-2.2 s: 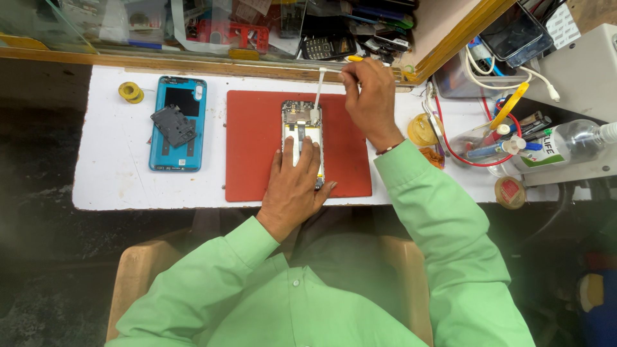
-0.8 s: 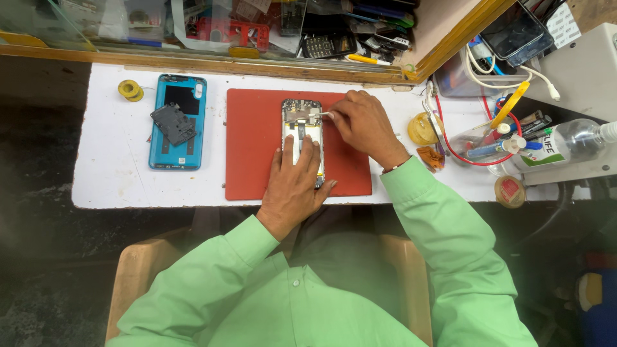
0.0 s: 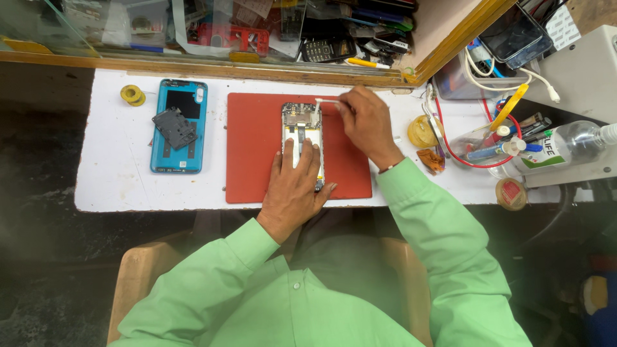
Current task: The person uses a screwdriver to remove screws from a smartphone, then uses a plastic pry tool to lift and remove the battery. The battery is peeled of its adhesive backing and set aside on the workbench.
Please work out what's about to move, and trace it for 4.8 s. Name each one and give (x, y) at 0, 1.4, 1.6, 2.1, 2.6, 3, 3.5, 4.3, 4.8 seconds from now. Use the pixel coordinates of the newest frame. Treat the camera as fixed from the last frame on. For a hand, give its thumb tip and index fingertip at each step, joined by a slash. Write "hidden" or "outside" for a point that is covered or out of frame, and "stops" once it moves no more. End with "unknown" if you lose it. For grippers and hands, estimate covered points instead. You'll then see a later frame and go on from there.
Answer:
metal tweezers: (332, 101) (327, 118) (324, 121) (329, 111) (336, 74) (340, 65) (327, 115) (323, 124) (332, 79)
white adhesive strip: (317, 107) (315, 119) (314, 121) (315, 114) (319, 92) (322, 86) (316, 117) (313, 124) (317, 95)
right hand: (337, 104)/(341, 104) (332, 121)/(335, 117) (331, 121)/(331, 118) (330, 114)/(334, 110) (341, 79)/(346, 75) (346, 69)/(350, 64) (330, 119)/(335, 116) (328, 124)/(333, 123) (343, 78)/(347, 79)

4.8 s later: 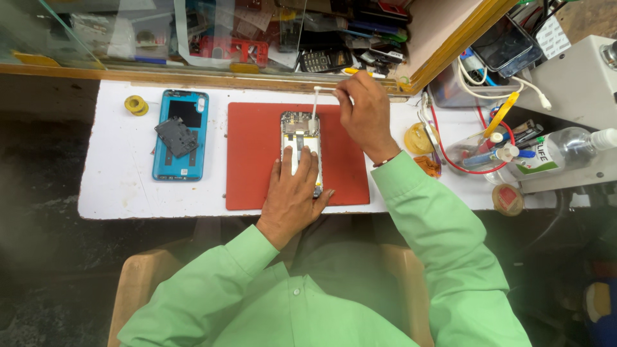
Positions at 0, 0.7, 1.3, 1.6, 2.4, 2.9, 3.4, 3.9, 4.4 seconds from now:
metal tweezers: (330, 89) (346, 100) (304, 203) (316, 206) (328, 165) (329, 165) (330, 167) (298, 177) (298, 183)
white adhesive strip: (315, 104) (331, 89) (294, 203) (305, 201) hidden hidden hidden hidden hidden
left hand: (331, 191)/(313, 154) (333, 192)/(313, 150) (294, 198)/(298, 194) (296, 199)/(301, 181) (289, 131)/(287, 130) (281, 135)/(284, 137) (291, 136)/(290, 136) (288, 138)/(293, 131) (290, 139)/(290, 130)
right hand: (340, 87)/(344, 89) (348, 105)/(347, 100) (306, 208)/(297, 204) (317, 210)/(312, 209) (314, 182)/(327, 175) (315, 182)/(329, 176) (314, 183)/(328, 176) (293, 183)/(305, 170) (303, 184)/(309, 173)

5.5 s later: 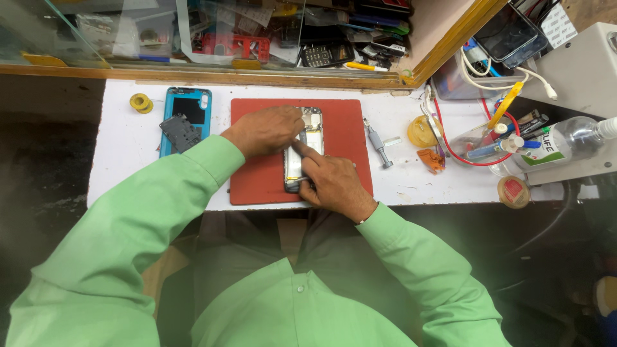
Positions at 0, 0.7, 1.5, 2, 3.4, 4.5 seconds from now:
metal tweezers: (301, 178) (302, 179) (304, 181) (310, 130) (310, 126) (316, 126)
left hand: (292, 133)/(296, 128) (294, 117)/(292, 113) (296, 111)/(295, 105) (297, 108)/(294, 105) (304, 146)/(299, 111) (304, 146)/(295, 110)
right hand: (308, 180)/(313, 173) (307, 180)/(314, 174) (308, 182)/(315, 175) (318, 137)/(317, 129) (319, 125)/(321, 123) (319, 128)/(324, 121)

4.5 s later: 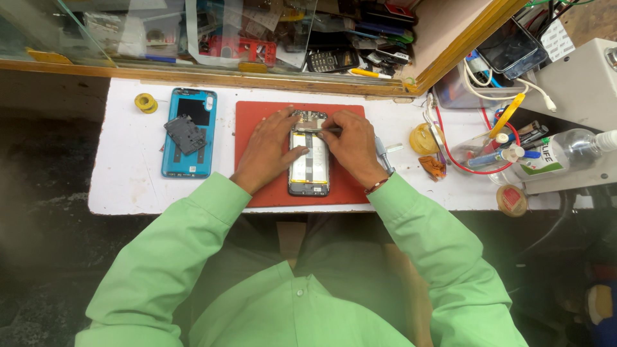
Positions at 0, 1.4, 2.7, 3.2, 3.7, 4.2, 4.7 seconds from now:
metal tweezers: (318, 130) (321, 121) (321, 97) (326, 95) (316, 122) (317, 129) (322, 93)
white adhesive strip: (299, 132) (303, 122) (304, 109) (307, 106) (302, 123) (302, 127) (305, 107)
right hand: (322, 133)/(326, 126) (321, 124)/(327, 119) (327, 100)/(333, 99) (330, 100)/(335, 99) (325, 127)/(329, 124) (324, 129)/(328, 129) (330, 98)/(336, 97)

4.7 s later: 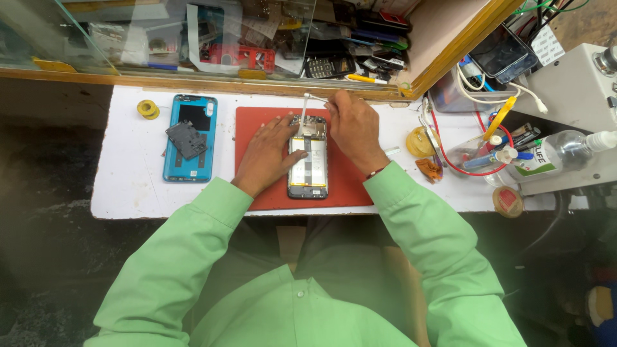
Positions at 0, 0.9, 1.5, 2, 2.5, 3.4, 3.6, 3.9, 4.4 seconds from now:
metal tweezers: (320, 98) (317, 130) (319, 119) (326, 84) (325, 85) (314, 138) (316, 129) (318, 103) (331, 71)
white adhesive strip: (304, 112) (301, 129) (302, 122) (307, 102) (305, 102) (300, 136) (301, 129) (302, 115) (310, 95)
right hand: (328, 103)/(333, 102) (325, 131)/(329, 129) (325, 124)/(328, 124) (333, 90)/(338, 88) (330, 91)/(337, 90) (321, 141)/(325, 139) (323, 130)/(328, 129) (328, 105)/(332, 104) (341, 76)/(347, 77)

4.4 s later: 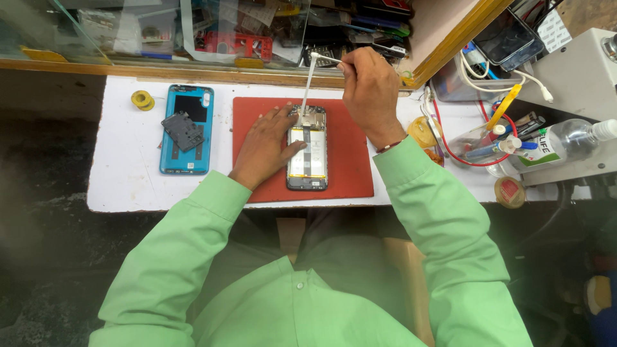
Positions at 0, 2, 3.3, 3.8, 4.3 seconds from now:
metal tweezers: (331, 59) hidden (380, 124) (382, 145) (382, 145)
left hand: (308, 143)/(299, 113) (309, 142)/(298, 108) (287, 130)/(290, 106) (300, 141)/(293, 110) (301, 142)/(295, 109)
right hand: (341, 65)/(346, 66) (397, 10)/(403, 21) (382, 123)/(389, 118) (322, 126)/(329, 125) (321, 127)/(317, 119)

